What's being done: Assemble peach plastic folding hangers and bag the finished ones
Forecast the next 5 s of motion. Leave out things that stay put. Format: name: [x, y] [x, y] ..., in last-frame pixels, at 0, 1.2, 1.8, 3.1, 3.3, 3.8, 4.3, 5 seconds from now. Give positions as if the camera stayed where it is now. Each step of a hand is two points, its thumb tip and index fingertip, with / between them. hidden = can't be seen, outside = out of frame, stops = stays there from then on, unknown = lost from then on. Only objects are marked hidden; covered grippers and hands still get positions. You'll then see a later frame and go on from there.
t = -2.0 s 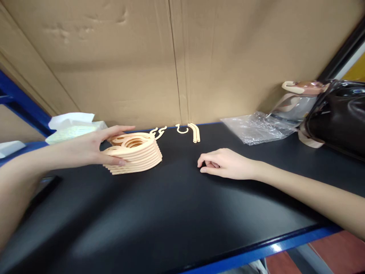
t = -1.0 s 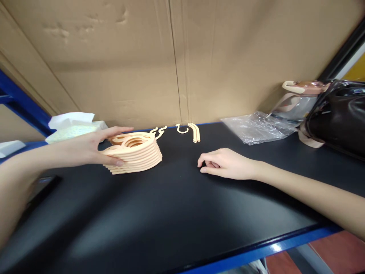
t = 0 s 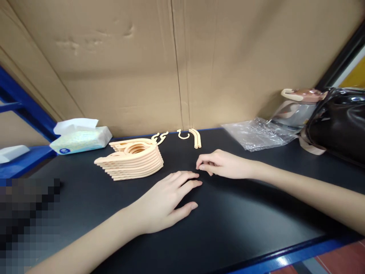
pair of small peach hanger clips: [160, 138] [175, 141] [177, 140] [185, 164] [186, 161] [184, 163] stops
left hand: [195, 204]/[204, 186] [193, 202]/[202, 187] [193, 203]/[202, 188] [189, 190]/[193, 178] [189, 188]/[193, 174] [184, 181]/[180, 178] [180, 179]/[180, 174] [181, 180]/[180, 172]
right hand: [201, 166]/[199, 171] [179, 137]/[169, 139] [186, 146]/[172, 147] [187, 155]/[183, 156] [188, 152]/[185, 152] [190, 155]/[185, 156] [197, 163]/[195, 164] [187, 135]/[187, 135]

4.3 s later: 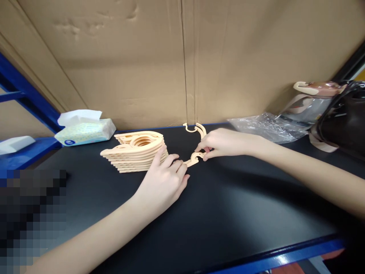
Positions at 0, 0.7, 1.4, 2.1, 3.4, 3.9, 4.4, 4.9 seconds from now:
peach plastic hanger hook: [190, 129] [189, 130] [183, 132] [221, 154] [232, 164] stops
left hand: [187, 173]/[187, 168] [188, 174]/[186, 166] [196, 184]/[197, 181] [196, 182]/[199, 175] [193, 178]/[199, 159] [193, 179]/[199, 159] [192, 179]/[201, 161] [192, 179]/[201, 162]
right hand: [204, 158]/[202, 159] [193, 129]/[193, 129] [188, 134]/[188, 135] [229, 157]/[232, 162] [233, 164]/[236, 167] [200, 134]/[208, 128] [195, 126]/[198, 123] [202, 133]/[201, 126]

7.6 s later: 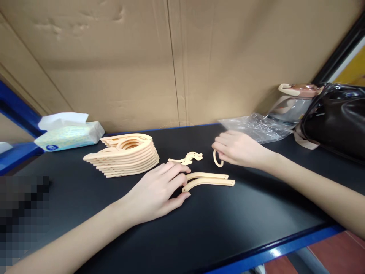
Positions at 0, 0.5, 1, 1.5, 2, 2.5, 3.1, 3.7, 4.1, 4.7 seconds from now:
peach plastic hanger hook: [218, 158] [203, 153] [202, 152] [202, 153] [202, 153] [202, 154] [201, 155] [206, 153] stops
long peach hanger arm: [208, 182] [213, 207] [199, 210] [198, 213] [147, 223] [149, 207] [168, 188] [175, 182] [181, 178] [182, 179]
left hand: [188, 191]/[186, 189] [184, 189]/[185, 190] [180, 177]/[181, 179] [183, 195]/[184, 194] [171, 190]/[167, 195] [172, 181]/[176, 184] [170, 183]/[165, 191] [182, 180]/[182, 182] [184, 180]/[191, 173] [186, 183]/[196, 171]
right hand: [218, 150]/[219, 153] [204, 159]/[206, 162] [203, 159]/[206, 162] [203, 158]/[206, 162] [203, 159]/[207, 162] [203, 159]/[205, 162] [203, 159]/[199, 158] [206, 165]/[202, 160] stops

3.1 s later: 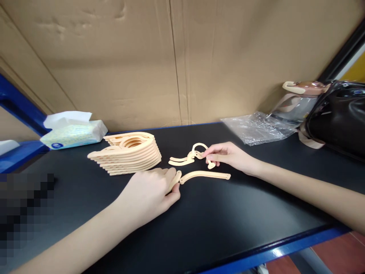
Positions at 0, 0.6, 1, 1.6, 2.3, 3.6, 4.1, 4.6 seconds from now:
long peach hanger arm: [170, 186] [177, 180] [183, 177] [183, 178] [188, 179] [185, 177] stops
left hand: [172, 182]/[166, 189] [184, 179]/[183, 180] [185, 179]/[192, 172] [187, 182]/[198, 169] [189, 182]/[199, 170] [186, 178]/[198, 168] stops
right hand: [205, 158]/[200, 157] [208, 163]/[204, 158] [208, 164]/[202, 161] [208, 164]/[203, 161] [209, 165]/[203, 161] [207, 161]/[203, 162] stops

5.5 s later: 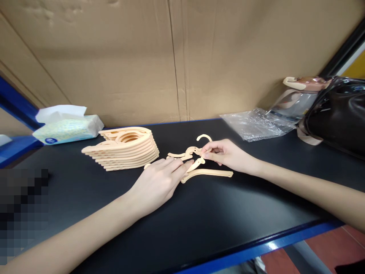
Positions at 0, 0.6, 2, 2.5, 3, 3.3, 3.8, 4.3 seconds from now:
peach plastic hanger hook: [205, 145] [205, 145] [196, 151] [178, 146] [177, 148] [177, 148] [184, 156] [188, 159]
long peach hanger arm: [181, 172] [180, 173] [164, 178] [161, 185] [160, 188] [161, 190] [162, 197] [164, 199]
long peach hanger arm: [208, 172] [208, 172] hidden [202, 171] [199, 169] [202, 173] [200, 176] [201, 179]
left hand: [183, 171]/[194, 164] [182, 171]/[193, 163] [192, 175]/[186, 182] [183, 168]/[176, 173] [186, 167]/[184, 167] [186, 164]/[187, 174] [188, 168]/[195, 174] [192, 176]/[194, 180]
right hand: [200, 156]/[201, 160] [200, 157]/[199, 159] [195, 169]/[194, 172] [201, 173]/[195, 166] [203, 167]/[199, 170] [207, 169]/[197, 168] [197, 181]/[202, 177] [197, 184]/[204, 179]

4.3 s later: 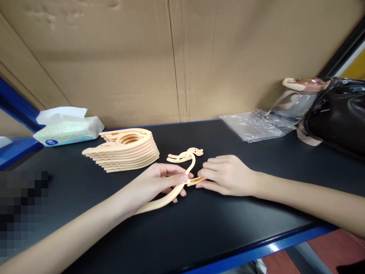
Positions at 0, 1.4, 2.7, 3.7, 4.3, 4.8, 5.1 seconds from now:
peach plastic hanger hook: [189, 160] [187, 156] [196, 152] [204, 166] [207, 165] [209, 164] [209, 162]
long peach hanger arm: [164, 200] [169, 195] [177, 192] [203, 178] [208, 176] [210, 175] [208, 179]
long peach hanger arm: [201, 180] [204, 182] [198, 172] [197, 162] [200, 162] stops
left hand: [193, 177]/[194, 181] [193, 176]/[194, 182] [194, 179]/[188, 198] [189, 183]/[188, 182] [189, 182]/[195, 175] [180, 169]/[185, 166] [180, 169]/[186, 161]
right hand: [198, 185]/[204, 180] [195, 188]/[210, 183] [198, 179]/[198, 170] [215, 158]/[206, 159] [218, 158]/[210, 159] [218, 158]/[211, 159] [204, 185]/[205, 179]

